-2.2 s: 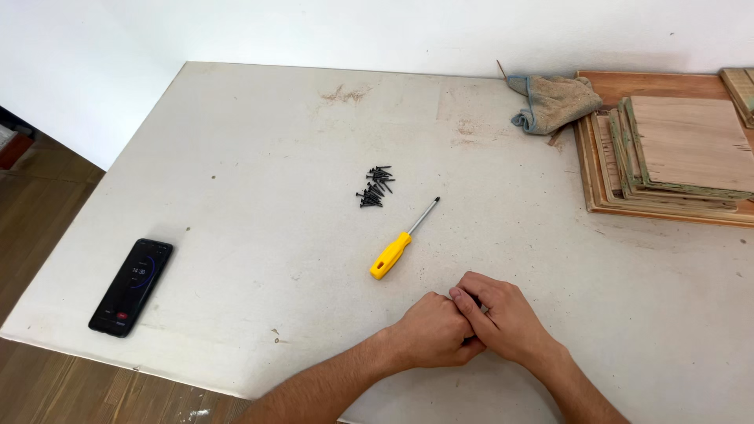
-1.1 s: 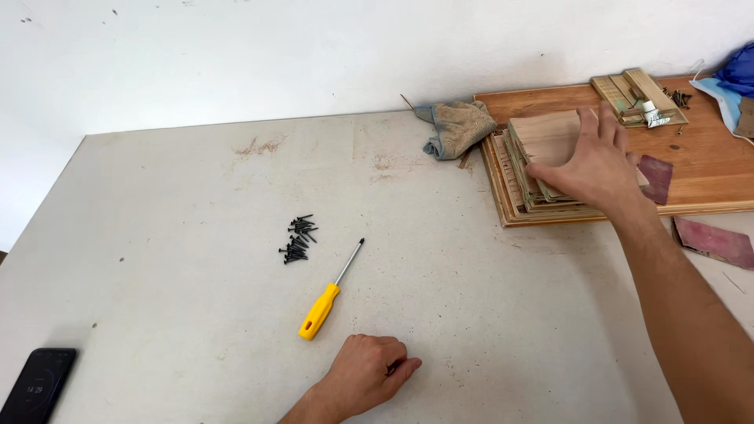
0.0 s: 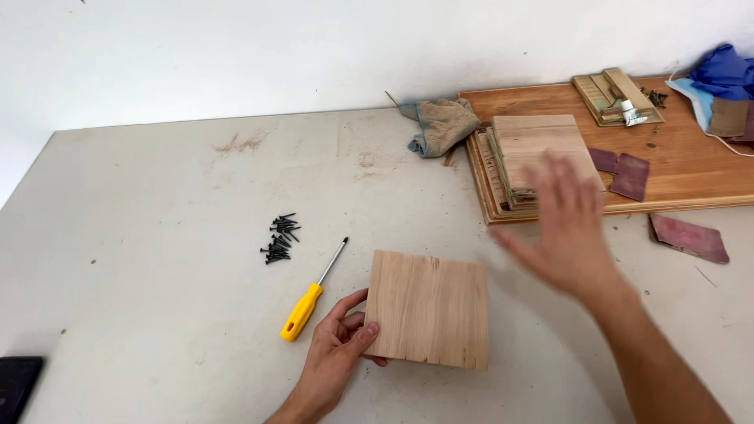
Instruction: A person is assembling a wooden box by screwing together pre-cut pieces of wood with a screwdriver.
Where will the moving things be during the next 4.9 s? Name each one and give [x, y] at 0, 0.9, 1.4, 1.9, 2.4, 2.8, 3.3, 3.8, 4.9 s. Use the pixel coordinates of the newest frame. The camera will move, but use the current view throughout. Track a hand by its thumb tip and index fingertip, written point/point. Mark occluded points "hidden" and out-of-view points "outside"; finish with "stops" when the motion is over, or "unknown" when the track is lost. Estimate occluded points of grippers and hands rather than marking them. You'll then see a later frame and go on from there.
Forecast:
square plywood board: [429, 309] [422, 298] [443, 302] [425, 340] [410, 322] [397, 308] [397, 308] [426, 240] [411, 201]
square plywood board: [544, 151] [547, 147] [463, 221] [439, 294] [437, 303] [450, 311] [500, 327] [534, 321] [523, 343]
left hand: [376, 323]/[372, 290] [378, 322]/[368, 287] [395, 343]/[388, 306] [396, 322]/[383, 281] [408, 350]/[385, 302] [391, 285]/[387, 261] [458, 317]/[454, 325] [431, 278]/[434, 244] [522, 206]/[539, 183]
right hand: [494, 228]/[526, 169] [512, 176]/[554, 117] [464, 283]/[476, 182] [462, 358]/[416, 275] [455, 363]/[426, 268] [474, 368]/[440, 273] [485, 296]/[497, 288] [513, 270]/[535, 279] [502, 276]/[509, 294]

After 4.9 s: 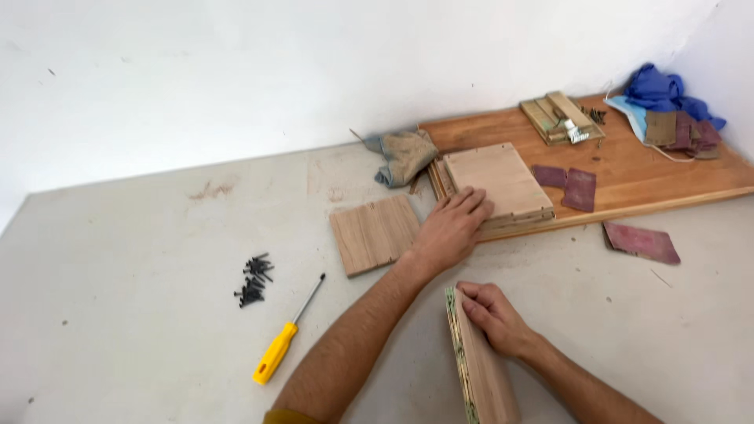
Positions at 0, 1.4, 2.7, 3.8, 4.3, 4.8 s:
square plywood board: [482, 363] [438, 337] [463, 337] [469, 345] [469, 362] [481, 371]
drilled plywood board with green marks: [497, 183] [321, 359] [343, 390] [337, 343] [346, 344] [355, 332]
left hand: [478, 228]/[491, 205] [299, 293]/[322, 280] [391, 423]/[405, 397] [380, 377]/[380, 366] [378, 387]/[382, 375] [376, 383]/[385, 375]
right hand: [461, 298]/[473, 315] [432, 281]/[454, 302] [417, 369]/[418, 361] [423, 384]/[388, 325] [415, 394]/[406, 369] [435, 419]/[388, 393]

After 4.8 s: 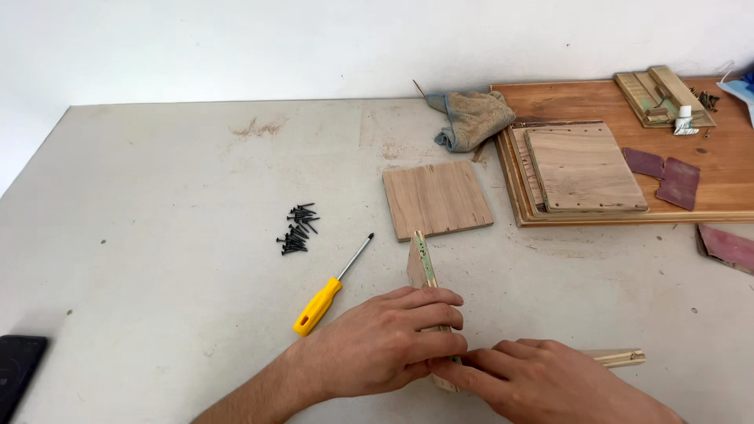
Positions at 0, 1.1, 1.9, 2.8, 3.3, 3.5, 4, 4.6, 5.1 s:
square plywood board: [554, 365] [560, 384] [555, 372] [557, 375] stops
drilled plywood board with green marks: [429, 300] [441, 318] [429, 312] stops
left hand: [449, 360]/[461, 353] [312, 239]/[328, 214] [445, 389]/[446, 344] [439, 390]/[445, 342] [263, 237]/[268, 245] [283, 251]/[287, 256] [277, 245]/[282, 252] [282, 239]/[281, 246] outside/[432, 407]
right hand: [491, 405]/[441, 369] [462, 399]/[448, 367] [447, 392]/[441, 363] [443, 391]/[444, 366] [440, 391]/[443, 362] [436, 389]/[445, 362] stops

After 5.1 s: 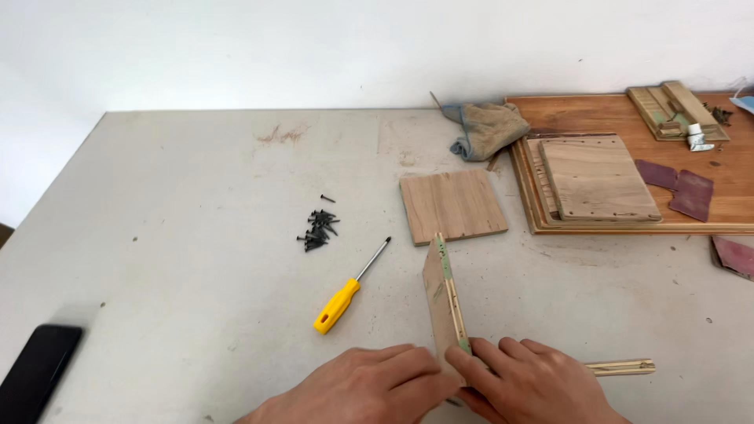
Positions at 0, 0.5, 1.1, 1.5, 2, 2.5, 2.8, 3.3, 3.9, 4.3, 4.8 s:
drilled plywood board with green marks: [445, 309] [441, 304] [443, 306] [444, 305] [444, 308] [439, 310] [439, 302] [446, 300] [431, 305] [450, 309] [450, 314]
black screw: [452, 403] [431, 399] [363, 194] [345, 184] [333, 192] [441, 382] [447, 375] [452, 371] [457, 380] [461, 385] [469, 391]
left hand: [438, 410]/[455, 390] [419, 420]/[423, 399] [352, 189]/[357, 195] [333, 182]/[338, 186] [324, 193]/[328, 193] [430, 384]/[433, 382] [431, 378]/[434, 383] [441, 379]/[446, 377] [448, 380]/[449, 386] [454, 386]/[453, 394] [461, 390]/[461, 399]
right hand: [450, 384]/[461, 358] [450, 386]/[452, 357] [450, 379]/[456, 351] [451, 381]/[455, 353] [452, 381]/[456, 357] [452, 389]/[456, 354] [452, 379]/[462, 344] [485, 385]/[461, 333] [453, 384]/[444, 338] [461, 394]/[457, 345] [493, 401]/[455, 351]

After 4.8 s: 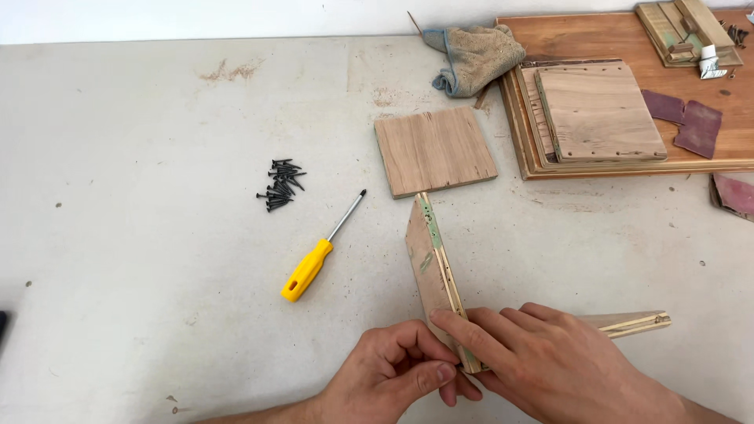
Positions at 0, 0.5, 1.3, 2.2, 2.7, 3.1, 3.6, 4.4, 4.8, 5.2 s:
square plywood board: [577, 332] [569, 347] [563, 345] [564, 346] [562, 344] [562, 347] [554, 339] stops
drilled plywood board with green marks: [436, 277] [435, 275] [429, 274] [428, 276] [427, 274] [431, 276] [421, 269] [439, 277] [427, 276] [425, 276]
black screw: [458, 365] [442, 361] [434, 360] [438, 361] [440, 360] [436, 357] hidden hidden hidden hidden
left hand: [449, 365]/[449, 374] [435, 362]/[430, 367] [428, 368]/[424, 365] [427, 367]/[416, 380] [432, 365]/[417, 378] [425, 359]/[426, 365] [416, 354]/[418, 364] [417, 356]/[418, 372] [430, 372]/[429, 372] [432, 362]/[429, 367]
right hand: [483, 366]/[442, 317] [493, 367]/[439, 327] [440, 368]/[429, 322] [451, 366]/[432, 324] [451, 359]/[431, 324] [452, 365]/[441, 323] [464, 354]/[436, 302] [471, 373]/[441, 321] [472, 369]/[442, 324] [450, 370]/[440, 330]

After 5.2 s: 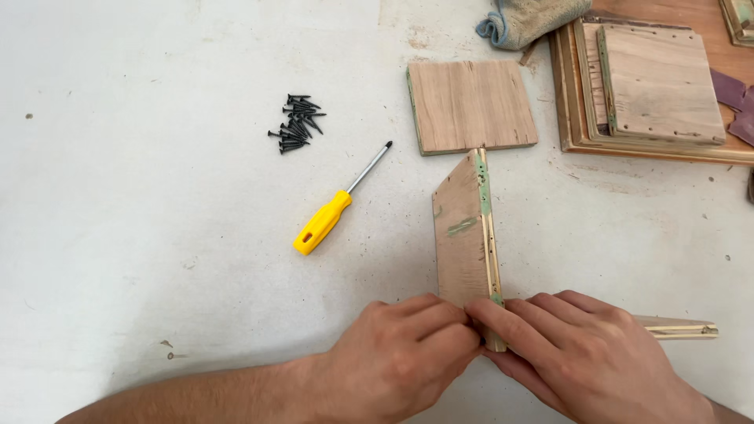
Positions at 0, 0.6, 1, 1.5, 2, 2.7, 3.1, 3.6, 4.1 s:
yellow-handled screwdriver: [333, 208] [333, 208] [333, 208] [333, 208] [333, 208] [337, 209] [343, 343] [329, 382] [329, 378]
left hand: [477, 340]/[471, 344] [482, 351]/[476, 345] [479, 350]/[478, 348] [490, 351]/[488, 350] [487, 354]/[477, 352] [342, 235]/[328, 213] [334, 365]/[357, 327] [331, 401]/[336, 367] [327, 395]/[341, 359]

